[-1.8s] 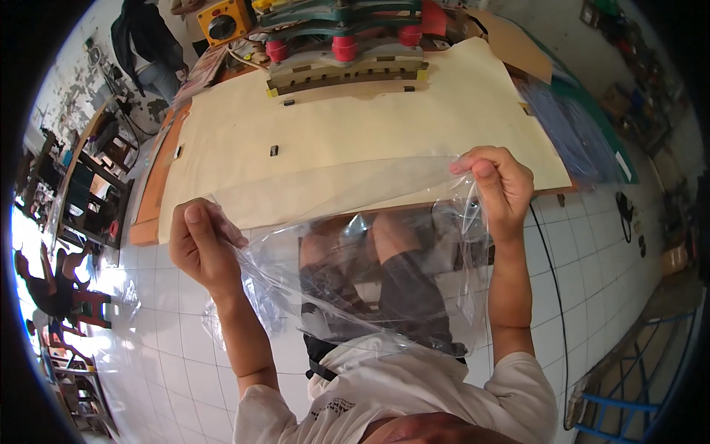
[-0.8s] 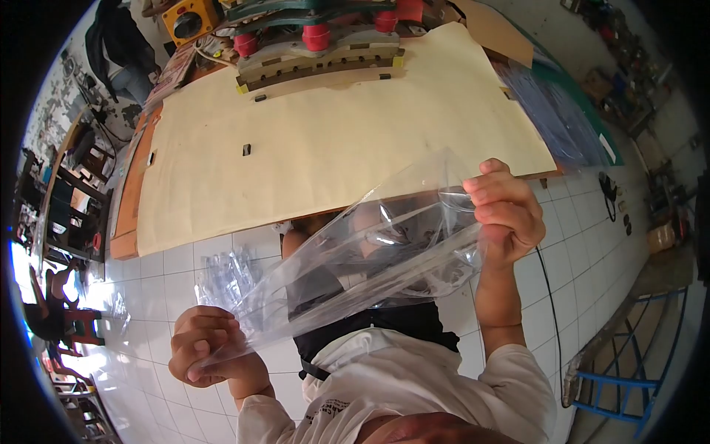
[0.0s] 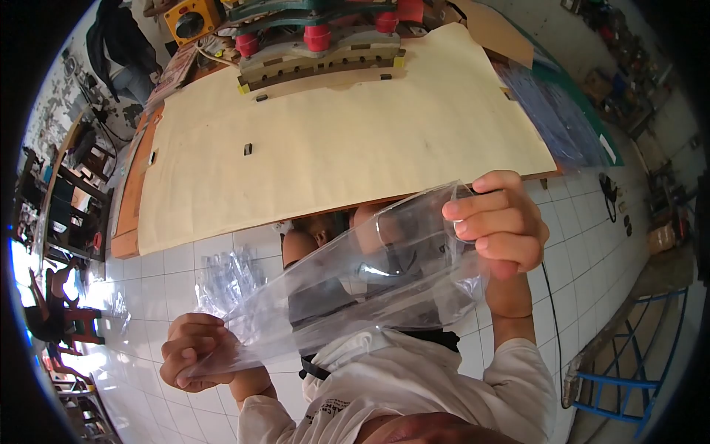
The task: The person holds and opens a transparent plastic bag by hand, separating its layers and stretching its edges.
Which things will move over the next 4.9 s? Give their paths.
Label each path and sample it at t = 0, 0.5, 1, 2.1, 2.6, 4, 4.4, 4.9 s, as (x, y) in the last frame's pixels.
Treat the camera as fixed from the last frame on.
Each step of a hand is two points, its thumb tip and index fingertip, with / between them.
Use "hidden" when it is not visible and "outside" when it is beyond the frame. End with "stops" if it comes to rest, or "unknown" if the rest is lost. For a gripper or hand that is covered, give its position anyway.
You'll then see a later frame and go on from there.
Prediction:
transparent plastic bag: (355, 283) (358, 303) (358, 279) (340, 244) (321, 225) (319, 225) (314, 224) (310, 219)
left hand: (181, 392)/(189, 348) (166, 384)/(179, 341) (151, 286)/(185, 287) (178, 202)/(204, 213) (162, 193)/(189, 202) (157, 170)/(185, 188) (157, 170)/(182, 189) (146, 174)/(170, 190)
right hand: (503, 277)/(488, 240) (503, 311)/(488, 262) (485, 218)/(462, 196) (451, 147)/(438, 152) (436, 149)/(427, 143) (425, 138)/(423, 143) (430, 156)/(429, 150) (417, 141)/(407, 138)

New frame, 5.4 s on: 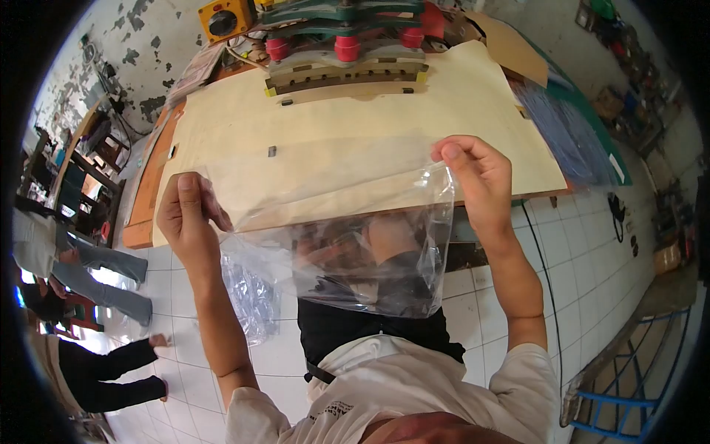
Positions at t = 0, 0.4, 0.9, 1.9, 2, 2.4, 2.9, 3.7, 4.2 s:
transparent plastic bag: (338, 222) (362, 222) (376, 234) (377, 265) (381, 284) (391, 368) (465, 302) (408, 139) (397, 135)
left hand: (183, 175)/(206, 186) (212, 165)/(240, 180) (256, 176)/(275, 174) (219, 214)/(239, 216) (215, 248)/(233, 241) (215, 377)/(215, 343) (182, 299)/(213, 267) (257, 40)/(272, 58) (248, 41)/(265, 64)
right hand: (446, 150)/(437, 145) (501, 135)/(490, 133) (529, 139)/(518, 142) (521, 184)/(508, 180) (519, 199)/(508, 195) (538, 285)/(527, 268) (583, 198)/(562, 188) (503, 71)/(493, 76) (520, 74)/(510, 77)

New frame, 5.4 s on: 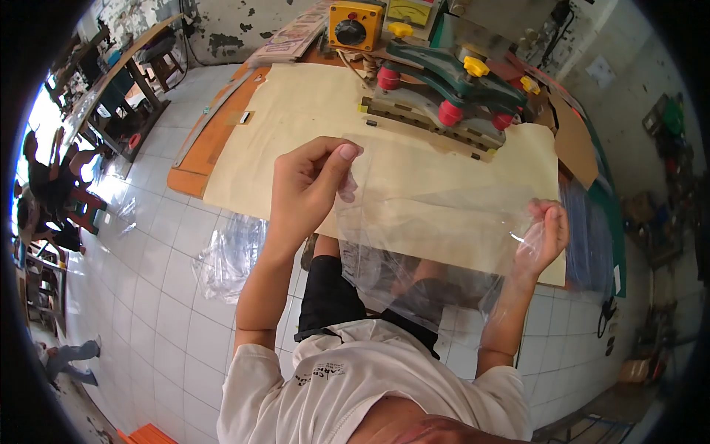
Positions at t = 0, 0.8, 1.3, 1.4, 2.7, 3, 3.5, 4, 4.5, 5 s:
transparent plastic bag: (433, 235) (434, 251) (432, 281) (441, 277) (449, 253) (447, 254) (442, 245) (427, 241) (422, 243) (419, 244)
left hand: (351, 147)/(358, 155) (359, 151)/(364, 166) (313, 173)/(325, 192) (311, 175)/(322, 196) (301, 165)/(316, 189) (310, 162)/(322, 188) (295, 153)/(308, 176) (290, 123)/(302, 151) (295, 130)/(304, 150) (303, 138)/(317, 155)
right hand: (553, 210)/(542, 206) (546, 210)/(536, 208) (548, 242)/(534, 241) (550, 246)/(537, 243) (539, 227)/(526, 228) (539, 221)/(527, 223) (527, 221)/(524, 213) (516, 217)/(513, 212) (515, 217)/(511, 212) (518, 210)/(513, 212)

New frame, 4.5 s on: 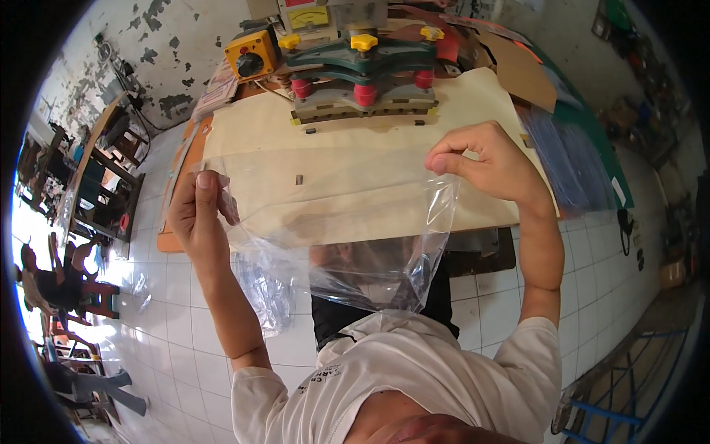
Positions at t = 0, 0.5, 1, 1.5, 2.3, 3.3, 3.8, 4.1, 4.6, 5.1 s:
transparent plastic bag: (338, 224) (338, 225) (353, 230) (340, 225) (433, 216) (424, 215) (391, 197) (394, 210) (381, 196) (377, 192)
left hand: (201, 173)/(220, 184) (209, 176)/(230, 184) (247, 181)/(270, 190) (229, 170)/(245, 182) (323, 196)/(330, 192) (339, 437)/(335, 426) (263, 122)/(303, 124) (327, 137)/(334, 151) (329, 142)/(329, 141) (326, 139)/(324, 149)
right hand: (437, 164)/(435, 161) (441, 157)/(439, 161) (460, 150)/(459, 156) (456, 181)/(453, 174) (532, 169)/(519, 168) (534, 162)/(525, 165) (464, 123)/(458, 129) (452, 129)/(446, 135) (447, 134)/(444, 140) (448, 133)/(445, 140)

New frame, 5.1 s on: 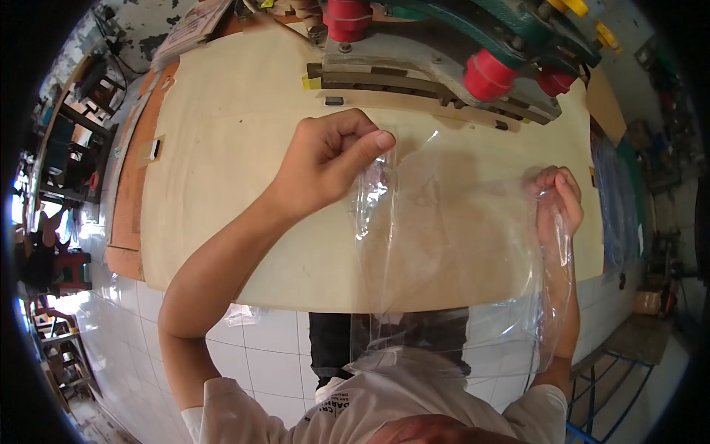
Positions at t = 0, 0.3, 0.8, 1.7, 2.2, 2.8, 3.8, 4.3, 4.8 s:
left hand: (384, 140)/(373, 157) (391, 147)/(381, 163) (394, 160)/(387, 166) (389, 156)/(390, 171) (375, 143)/(377, 157) (380, 147)/(377, 163) stops
right hand: (560, 176)/(551, 181) (562, 181)/(557, 187) stops

